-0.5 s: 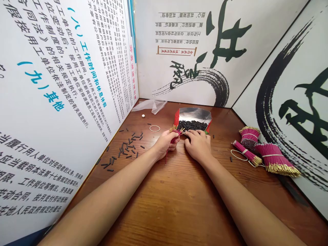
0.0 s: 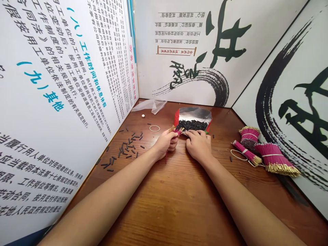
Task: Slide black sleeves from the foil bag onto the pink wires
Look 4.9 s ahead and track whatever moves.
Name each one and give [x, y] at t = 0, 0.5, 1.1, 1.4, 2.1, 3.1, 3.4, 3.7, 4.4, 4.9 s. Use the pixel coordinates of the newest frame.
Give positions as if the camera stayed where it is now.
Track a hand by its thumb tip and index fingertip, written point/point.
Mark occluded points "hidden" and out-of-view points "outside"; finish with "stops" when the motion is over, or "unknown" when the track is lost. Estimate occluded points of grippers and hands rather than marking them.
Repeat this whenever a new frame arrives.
left hand: [180, 134]/[174, 136] [179, 134]/[173, 136] [178, 133]/[173, 136] [178, 133]/[174, 136] [179, 133]/[174, 136] [178, 133]/[175, 136] [178, 133]/[175, 136] [179, 133]/[175, 136] [179, 133]/[175, 136] [178, 128]/[174, 131]
right hand: [189, 138]/[185, 133] [188, 138]/[184, 133] [189, 138]/[184, 134] [189, 137]/[185, 133] [182, 138]/[183, 130] [189, 136]/[187, 130] [187, 137]/[185, 131] [188, 136]/[185, 131] [189, 135]/[186, 130] [185, 136]/[176, 135]

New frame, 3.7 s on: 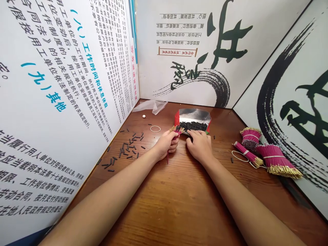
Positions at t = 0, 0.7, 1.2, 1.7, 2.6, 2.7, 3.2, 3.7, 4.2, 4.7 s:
left hand: [180, 134]/[176, 137] [180, 134]/[176, 137] [179, 129]/[175, 132] [182, 132]/[175, 134] [181, 133]/[177, 135] [183, 133]/[177, 134] stops
right hand: [189, 137]/[186, 132] [190, 136]/[187, 131] [186, 137]/[177, 135] [185, 135]/[182, 135] [192, 132]/[189, 131] [192, 132]/[189, 131] [193, 132]/[190, 130] [192, 133]/[188, 132] stops

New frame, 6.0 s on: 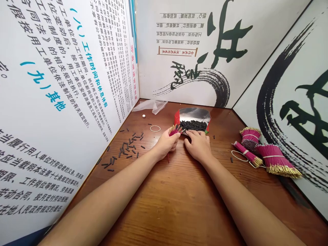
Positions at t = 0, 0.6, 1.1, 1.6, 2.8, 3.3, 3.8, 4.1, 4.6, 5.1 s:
right hand: [186, 139]/[184, 133] [188, 138]/[185, 132] [192, 132]/[188, 129] [193, 133]/[190, 132] [194, 134]/[191, 134] [193, 134]/[190, 135] [193, 134]/[190, 134] [193, 134]/[191, 134] [195, 135]/[191, 135] [194, 133]/[192, 132]

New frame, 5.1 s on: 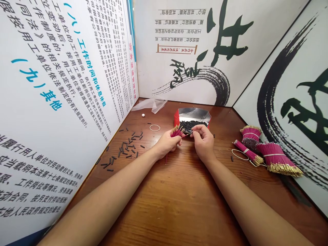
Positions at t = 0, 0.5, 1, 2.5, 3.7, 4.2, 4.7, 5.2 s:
left hand: [182, 140]/[184, 135] [181, 137]/[181, 133] [180, 136]/[181, 133] [181, 132]/[175, 133] [185, 134]/[177, 135] [181, 132]/[175, 134] [183, 132]/[177, 134] [183, 132]/[179, 134]
right hand: [193, 132]/[192, 131] [187, 131]/[187, 130] [192, 130]/[189, 128] [195, 131]/[189, 132] [194, 134]/[188, 135] [186, 131]/[186, 129] stops

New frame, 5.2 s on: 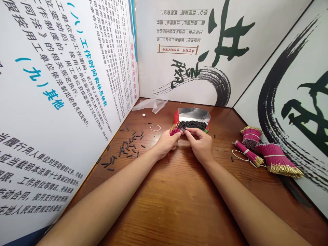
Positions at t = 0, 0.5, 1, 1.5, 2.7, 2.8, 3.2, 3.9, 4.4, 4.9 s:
left hand: [184, 132]/[180, 134] [183, 132]/[180, 133] [177, 134]/[174, 135] [176, 133]/[175, 136] [179, 132]/[177, 133] [180, 132]/[175, 134] stops
right hand: [185, 132]/[184, 130] [191, 134]/[190, 130] [188, 138]/[187, 132] [188, 135]/[188, 128] [191, 131]/[188, 130] [193, 131]/[189, 130] [190, 133]/[187, 131] [187, 134]/[185, 130] [185, 132]/[185, 132] [184, 133]/[184, 132]

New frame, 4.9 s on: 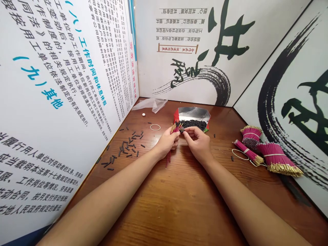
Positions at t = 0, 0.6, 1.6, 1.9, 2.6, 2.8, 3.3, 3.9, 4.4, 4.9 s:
bundle of pink wires: [175, 130] [174, 130] [168, 129] [164, 131] [175, 131] [175, 132] [177, 131] [177, 131] [175, 129] [174, 129]
left hand: [182, 133]/[178, 132] [180, 132]/[176, 133] [173, 126]/[170, 130] [169, 126]/[168, 129] [178, 136]/[178, 133] [178, 136]/[178, 133] [179, 136]/[179, 134] [180, 136]/[180, 134] [181, 133]/[177, 134] [181, 131]/[176, 132]
right hand: [184, 133]/[184, 132] [186, 133]/[184, 133] [169, 151]/[172, 157] [171, 146]/[174, 151] [176, 140]/[177, 144] [185, 133]/[183, 133] [186, 133]/[183, 125] [186, 133]/[185, 129] [186, 132]/[187, 134] [190, 135]/[189, 130]

